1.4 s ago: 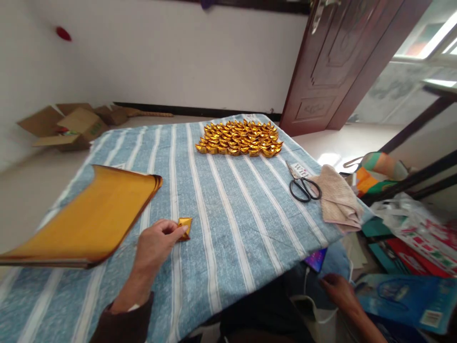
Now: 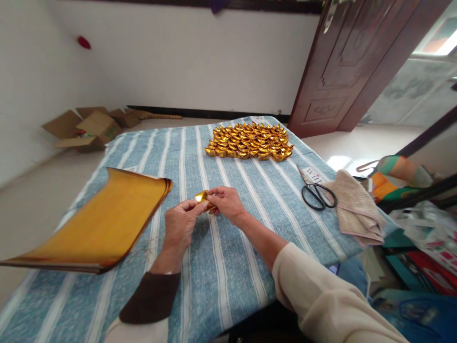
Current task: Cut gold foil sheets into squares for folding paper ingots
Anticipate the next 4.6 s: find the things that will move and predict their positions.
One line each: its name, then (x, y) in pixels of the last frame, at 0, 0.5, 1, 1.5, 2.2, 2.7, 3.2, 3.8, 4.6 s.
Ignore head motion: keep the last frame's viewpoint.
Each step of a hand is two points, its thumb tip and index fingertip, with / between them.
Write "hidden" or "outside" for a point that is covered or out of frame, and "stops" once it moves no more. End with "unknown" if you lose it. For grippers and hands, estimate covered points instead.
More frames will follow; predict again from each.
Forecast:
small folded gold foil ingot: (203, 199) (199, 206) (193, 206) (193, 211) (195, 210) (196, 209) stops
left hand: (208, 202)/(203, 207) (202, 209)/(201, 213) (197, 210)/(197, 216) (191, 208)/(193, 213) (195, 211)/(196, 214) (196, 210)/(198, 216) (198, 209)/(201, 217) (199, 208)/(202, 218) (197, 211)/(201, 216)
right hand: (202, 194)/(205, 197) (203, 203)/(204, 201) (197, 214)/(197, 215) (197, 220)/(196, 224) (194, 216)/(199, 222) (196, 211)/(203, 218) (196, 208)/(204, 217) (197, 206)/(205, 216) (195, 210)/(201, 217)

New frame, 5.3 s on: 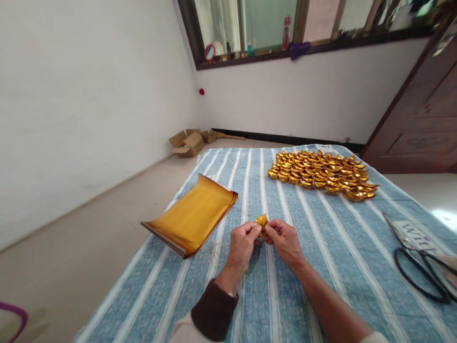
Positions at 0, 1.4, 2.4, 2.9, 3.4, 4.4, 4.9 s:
left hand: (262, 227)/(264, 233) (265, 228)/(264, 231) (257, 227)/(253, 227) stops
right hand: (264, 225)/(265, 232) (263, 225)/(265, 226) (262, 234)/(255, 224) (261, 234)/(253, 227) (262, 234)/(253, 232) (262, 233)/(256, 234) (263, 232)/(258, 238)

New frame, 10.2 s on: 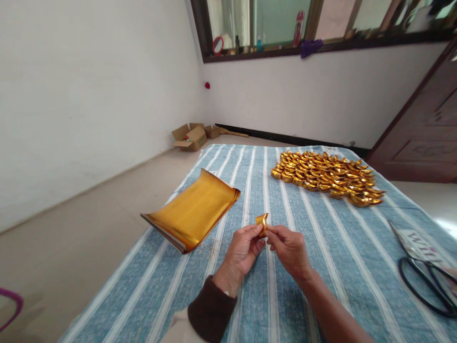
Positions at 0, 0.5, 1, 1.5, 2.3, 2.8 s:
small folded gold foil ingot: (262, 223) (262, 222) (263, 225) (262, 224) (265, 221) (279, 214)
right hand: (268, 230)/(262, 229) (268, 231)/(263, 232) (271, 232)/(267, 233) (269, 232)/(261, 226) (272, 228)/(268, 224) (285, 217)/(277, 216)

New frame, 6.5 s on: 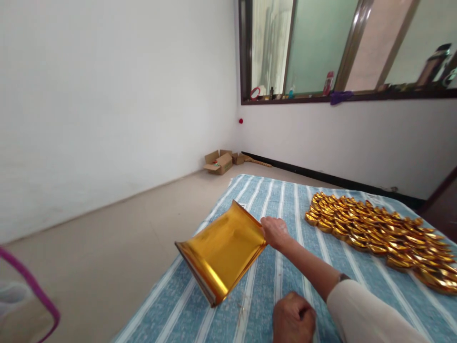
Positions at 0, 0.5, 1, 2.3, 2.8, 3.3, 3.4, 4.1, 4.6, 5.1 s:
gold foil sheet with white back: (226, 248) (223, 250) (224, 252) (323, 305) (320, 301) (328, 304) (346, 316) (410, 296) outside outside
right hand: (265, 228)/(263, 226) (267, 225)/(265, 225) (268, 226)/(266, 228) (382, 323)/(386, 331) (353, 277)/(355, 278) (352, 273)/(358, 280) (351, 274)/(362, 282) (436, 300)/(418, 287) outside outside

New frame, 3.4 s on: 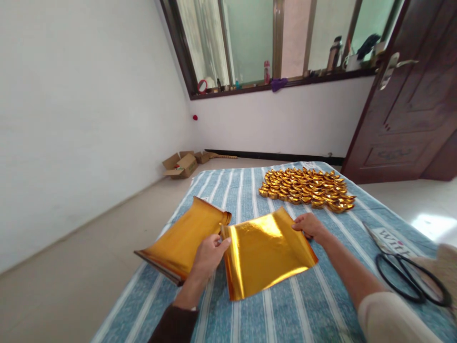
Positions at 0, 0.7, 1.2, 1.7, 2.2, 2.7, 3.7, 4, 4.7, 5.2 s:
gold foil sheet with white back: (267, 252) (270, 218) (293, 281) (284, 270) (278, 258) (275, 258) (273, 254) (274, 254) (275, 256) (277, 257)
left hand: (229, 240)/(226, 244) (233, 233)/(237, 229) (235, 286)/(246, 285) (238, 286)/(243, 283) (241, 286)/(244, 289) (238, 260)/(231, 246) (238, 258)/(239, 255) (237, 257)/(241, 253) (235, 260)/(240, 253) (236, 261)/(240, 256)
right hand: (290, 227)/(295, 229) (317, 221)/(316, 218) (338, 276)/(332, 265) (330, 273)/(321, 266) (328, 270)/(322, 267) (313, 249)/(317, 253) (309, 244)/(313, 243) (308, 243)/(312, 244) (312, 249)/(312, 248) (316, 253)/(310, 253)

